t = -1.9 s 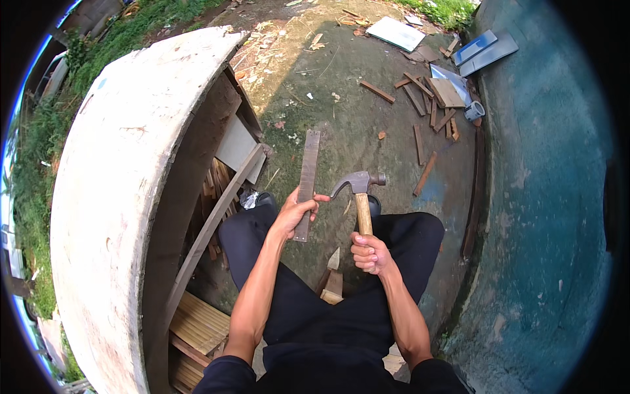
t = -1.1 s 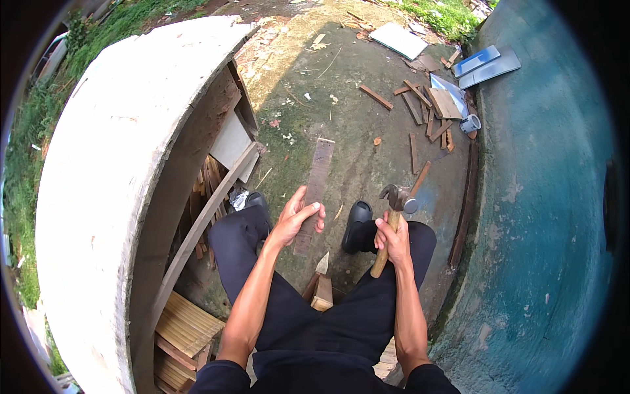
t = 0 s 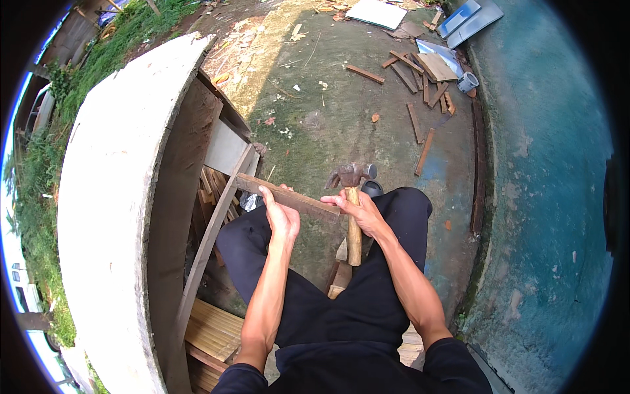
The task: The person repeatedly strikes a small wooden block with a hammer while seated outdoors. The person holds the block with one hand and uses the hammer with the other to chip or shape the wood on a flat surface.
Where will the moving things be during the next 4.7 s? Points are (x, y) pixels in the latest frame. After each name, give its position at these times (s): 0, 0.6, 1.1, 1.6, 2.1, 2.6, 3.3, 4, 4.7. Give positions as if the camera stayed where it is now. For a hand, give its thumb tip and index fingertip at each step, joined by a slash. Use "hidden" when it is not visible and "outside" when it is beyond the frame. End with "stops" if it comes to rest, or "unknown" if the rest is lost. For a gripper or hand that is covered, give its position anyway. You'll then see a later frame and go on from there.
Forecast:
claw hammer with wooden handle: (352, 205) (360, 197) (357, 198) (355, 199) (364, 188) (353, 189) (242, 255) (210, 251) (233, 243)
short brown wooden block: (288, 198) (307, 201) (312, 205) (311, 207) (311, 207) (169, 257) (136, 265) (126, 255) (130, 263)
left hand: (258, 187)/(272, 184) (293, 194)/(297, 197) (297, 195)/(312, 204) (295, 197)/(308, 206) (335, 206)/(321, 185) (188, 241)/(167, 220) (152, 246)/(140, 234) (122, 226)/(127, 225) (136, 237)/(129, 231)
right hand: (336, 198)/(343, 203) (346, 191)/(352, 187) (341, 197)/(348, 190) (335, 202)/(345, 192) (352, 179)/(356, 175) (337, 183)/(344, 188) (223, 259)/(222, 243) (188, 252)/(192, 237) (209, 242)/(215, 230)

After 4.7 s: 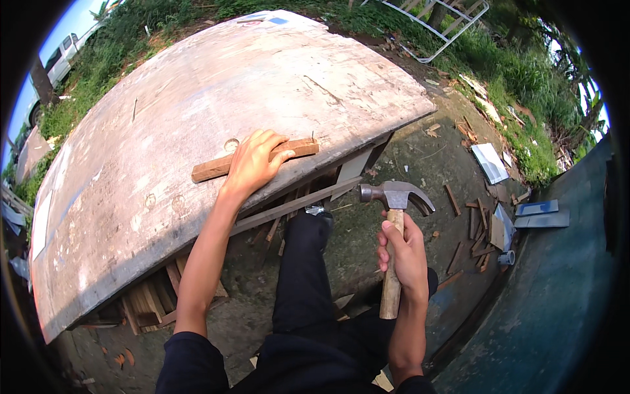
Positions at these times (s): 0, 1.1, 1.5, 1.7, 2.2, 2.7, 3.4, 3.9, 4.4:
claw hammer with wooden handle: (395, 233) (355, 162) (362, 154) (352, 157) (363, 123) (363, 104) (330, 131) (342, 129) (343, 150)
left hand: (292, 153)/(283, 141) (298, 162)/(281, 150) stops
right hand: (385, 220)/(382, 216) (340, 150)/(343, 156) (345, 141)/(346, 146) (335, 145)/(339, 151) (347, 122)/(353, 117) (348, 104)/(360, 91) (333, 135)/(330, 119) (344, 135)/(338, 109) (343, 155)/(346, 132)

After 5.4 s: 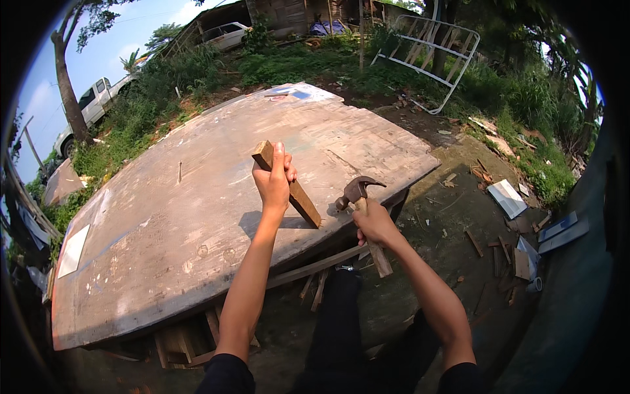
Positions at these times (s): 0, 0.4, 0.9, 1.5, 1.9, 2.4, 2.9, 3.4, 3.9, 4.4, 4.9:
claw hammer with wooden handle: (364, 216) (345, 217) (349, 225) (371, 215) (376, 218) (375, 219) (381, 218) (382, 221) (374, 198) (380, 213) (360, 202)
short brown wooden block: (289, 187) (302, 178) (301, 177) (282, 183) (276, 214) (289, 219) (289, 222) (292, 222) stops
left hand: (277, 144)/(281, 153) (302, 135)/(304, 149) (304, 135)/(301, 144) (250, 156)/(259, 164) (241, 206)/(213, 215) (326, 215)/(317, 200) (324, 218)/(316, 207) (331, 218)/(321, 205) (332, 216)/(322, 207) (329, 210)/(323, 207) (330, 216)/(323, 207)
right hand: (354, 214)/(356, 213) (341, 220)/(347, 209) (341, 228)/(349, 215) (363, 218)/(371, 209) (370, 219)/(378, 209) (369, 220)/(378, 211) (372, 222)/(382, 212) (372, 222)/(383, 215) (359, 191)/(371, 189) (365, 206)/(373, 202) (350, 201)/(358, 191)

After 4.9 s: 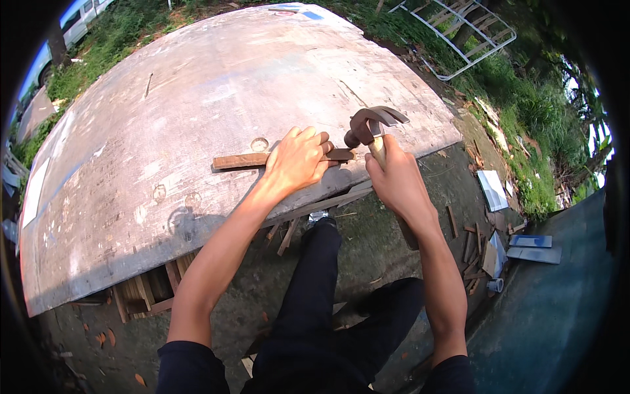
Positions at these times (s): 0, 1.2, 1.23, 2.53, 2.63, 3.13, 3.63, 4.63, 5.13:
claw hammer with wooden handle: (381, 160) (401, 143) (403, 144) (399, 165) (400, 171) (398, 173) (408, 168) (398, 167) (380, 168)
short brown wooden block: (283, 159) (284, 165) (284, 164) (284, 162) (281, 159) (281, 164) (284, 166) (285, 174) (287, 176)
right hand: (369, 155)/(380, 145) (382, 142)/(396, 124) (380, 146)/(392, 128) (391, 163)/(402, 154) (388, 169)/(399, 163) (385, 167)/(397, 163) (398, 159)/(393, 165) (382, 165)/(395, 172) (372, 169)/(389, 167)

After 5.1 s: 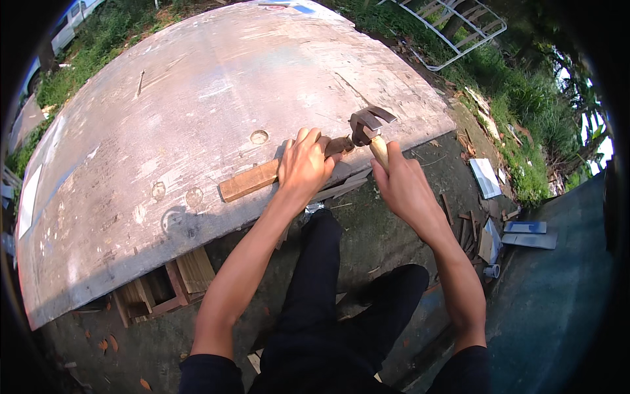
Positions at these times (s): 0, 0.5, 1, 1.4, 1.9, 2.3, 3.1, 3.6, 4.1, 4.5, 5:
claw hammer with wooden handle: (381, 157) (385, 151) (393, 137) (399, 144) (413, 122) (402, 143) (445, 280) (449, 301) (451, 300) (456, 295) (454, 291)
short brown wooden block: (286, 167) (287, 168) (286, 167) (286, 168) (287, 167) (285, 166) (439, 211) (443, 243) (436, 238) (424, 232) (407, 238)
left hand: (336, 160)/(325, 149) (335, 158)/(324, 143) (337, 158)/(326, 146) (337, 158)/(324, 143) (338, 158)/(323, 143) (336, 157)/(323, 148) (453, 208)/(446, 205) (456, 241)/(451, 239) (451, 236)/(432, 235) (439, 232)/(418, 235) (398, 249)/(389, 236)
right hand: (372, 157)/(389, 155) (378, 154)/(395, 156) (385, 145)/(400, 149) (389, 148)/(401, 155) (397, 134)/(408, 140) (394, 151)/(403, 157) (438, 279)/(434, 287) (444, 303)/(441, 312) (446, 299)/(444, 313) (453, 292)/(441, 303) (448, 288)/(443, 299)

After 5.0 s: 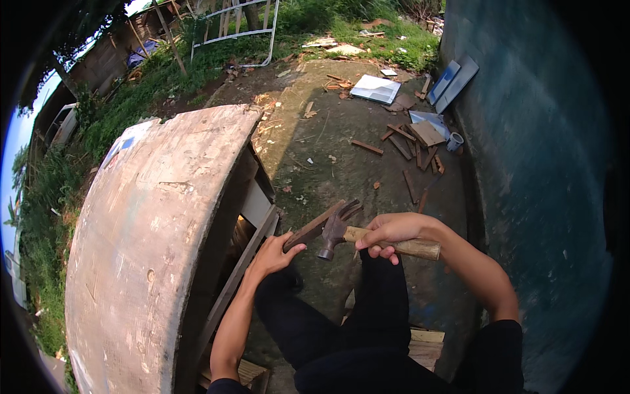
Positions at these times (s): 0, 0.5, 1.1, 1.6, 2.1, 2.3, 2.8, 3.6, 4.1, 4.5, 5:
claw hammer with wooden handle: (368, 237) (393, 240) (386, 222) (383, 228) (375, 228) (370, 228) (369, 230) (381, 226) (377, 223) (395, 245) (388, 263)
short brown wooden block: (308, 230) (340, 262) (337, 258) (339, 259) (336, 257) (333, 257) (327, 256) (332, 252) (334, 249) (350, 255) (352, 270)
left hand: (305, 247)/(296, 242) (338, 281)/(335, 280) (338, 280)/(340, 276) (342, 277)/(342, 274) (340, 275)/(341, 272) (339, 273)/(339, 271) (332, 275)/(329, 274) (333, 276)/(333, 269) (336, 269)/(335, 265) (347, 278)/(347, 274) (352, 286)/(350, 285)
right hand: (356, 244)/(367, 253) (405, 245)/(412, 236) (405, 219)/(407, 212) (400, 224)/(401, 222) (393, 223)/(394, 223) (387, 223)/(387, 224) (390, 229)/(388, 223) (402, 227)/(403, 221) (397, 228)/(397, 221) (397, 259)/(415, 249) (399, 273)/(404, 270)

